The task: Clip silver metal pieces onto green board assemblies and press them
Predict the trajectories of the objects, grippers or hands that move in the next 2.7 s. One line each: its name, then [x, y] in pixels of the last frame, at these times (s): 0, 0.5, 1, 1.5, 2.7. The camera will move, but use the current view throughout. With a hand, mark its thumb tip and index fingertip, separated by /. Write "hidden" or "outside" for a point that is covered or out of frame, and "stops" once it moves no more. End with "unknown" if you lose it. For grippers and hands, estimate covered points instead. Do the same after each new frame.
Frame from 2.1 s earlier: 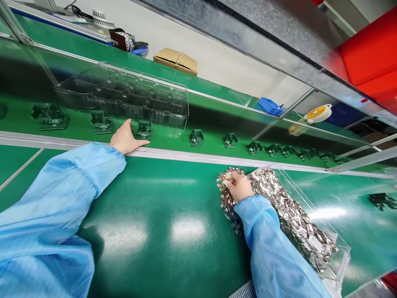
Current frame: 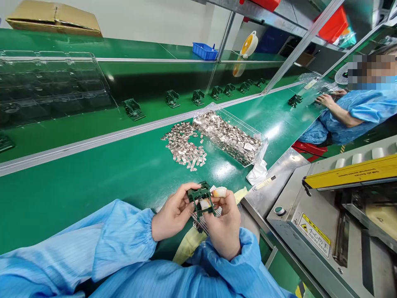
green board assembly: [202, 199] [198, 198] [195, 199] [217, 215] [231, 198]
left hand: [197, 203]/[200, 189] [196, 201]/[196, 188] [198, 203]/[194, 190] [215, 218]/[213, 200] [228, 200]/[227, 189]
right hand: [204, 204]/[210, 198] [203, 203]/[209, 194] [197, 202]/[206, 200] [237, 224]/[237, 220] [240, 214]/[236, 209]

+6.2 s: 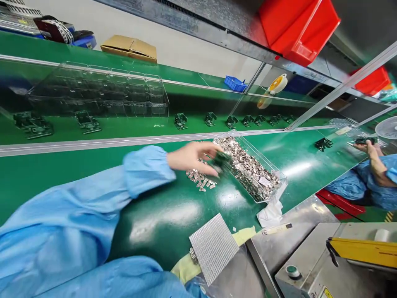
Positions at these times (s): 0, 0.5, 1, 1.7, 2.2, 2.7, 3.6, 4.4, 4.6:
green board assembly: [221, 161] [153, 121] [163, 118] stops
green board assembly: [88, 123] [88, 123] [88, 123] [147, 161] [157, 179] [152, 177] [212, 237] [205, 238] [205, 241]
left hand: [214, 175]/[223, 156] [156, 122]/[145, 110] [97, 133]/[80, 118] [147, 165]/[143, 147] [156, 195]/[155, 162] [153, 188]/[152, 170] [209, 249]/[212, 226] [202, 237]/[204, 224] [203, 240]/[205, 227]

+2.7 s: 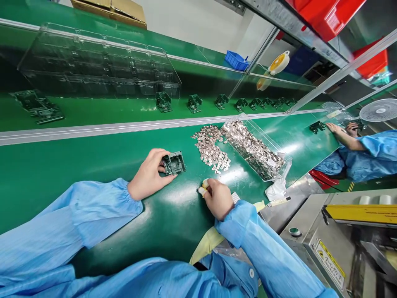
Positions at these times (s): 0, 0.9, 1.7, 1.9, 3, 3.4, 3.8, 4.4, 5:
green board assembly: [173, 164] [238, 214] [231, 214] [232, 217] [243, 204] [242, 187] [240, 185] [248, 212] [245, 207]
sheet of small silver strips: [235, 216] [235, 216] [235, 216] [235, 216] [235, 216] [243, 230] [236, 229] [236, 234] [239, 229]
left hand: [176, 174]/[172, 157] [239, 223]/[239, 205] [228, 214]/[229, 203] [229, 217]/[229, 206] [247, 208]/[239, 192] [249, 198]/[239, 182] [243, 199]/[238, 190] [252, 217]/[244, 200] [246, 210]/[242, 196]
right hand: [203, 190]/[205, 191] [237, 225]/[243, 220] [233, 219]/[241, 214] [234, 220]/[242, 218] [251, 241]/[237, 237] [248, 239]/[243, 227] [244, 230]/[234, 231] [231, 252]/[223, 252] [237, 245]/[231, 256]

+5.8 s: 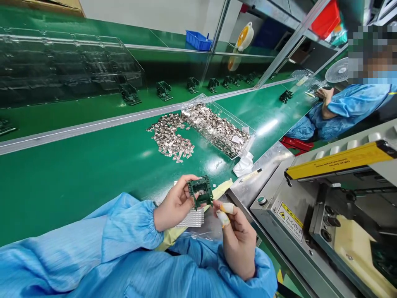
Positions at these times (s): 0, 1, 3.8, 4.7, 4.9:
green board assembly: hidden hidden [98, 104] [120, 99] [120, 99]
green board assembly: [201, 192] [205, 201] hidden hidden hidden
green board assembly: [6, 127] [6, 127] [6, 127] outside outside
left hand: [201, 195]/[199, 182] [199, 202]/[202, 189] [107, 102]/[88, 91] [45, 125]/outside [45, 118]/[8, 107]
right hand: [219, 213]/[215, 207] [205, 200]/[212, 189] [246, 190]/[243, 183] [196, 136]/[194, 136] [203, 141]/[203, 143]

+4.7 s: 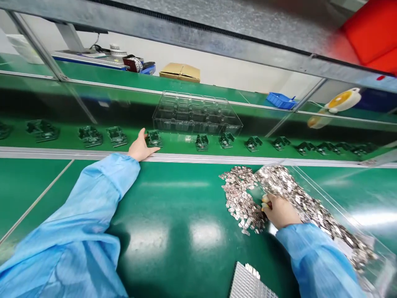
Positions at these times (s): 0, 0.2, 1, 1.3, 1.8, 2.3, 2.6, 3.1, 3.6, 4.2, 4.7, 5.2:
green board assembly: [153, 139] [155, 141] outside outside outside outside outside outside outside outside outside outside
sheet of small silver strips: [249, 284] [249, 284] [249, 284] [249, 284] [249, 284] [249, 284] [249, 284] [249, 284] outside outside outside outside
left hand: [159, 150]/[144, 131] [165, 149]/[154, 138] outside outside outside outside outside outside outside/[288, 295] outside outside outside
right hand: [267, 205]/[264, 203] [288, 229]/[287, 230] outside outside outside outside outside outside outside outside outside outside

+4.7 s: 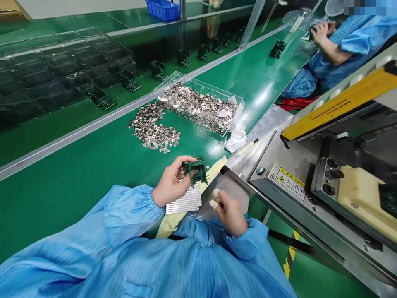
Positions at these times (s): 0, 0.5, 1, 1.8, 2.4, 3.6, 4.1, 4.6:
green board assembly: [389, 199] [389, 199] [389, 199] [389, 199] outside hidden [57, 108] [69, 107]
green board assembly: [195, 171] [194, 173] [198, 177] [283, 228] outside hidden hidden hidden
left hand: [194, 175]/[195, 162] [192, 176]/[192, 163] [192, 181]/[193, 168] [261, 222]/[278, 194] outside unknown
right hand: [214, 204]/[211, 199] [206, 183]/[203, 180] [200, 179]/[197, 178] [290, 263]/[290, 205] outside unknown

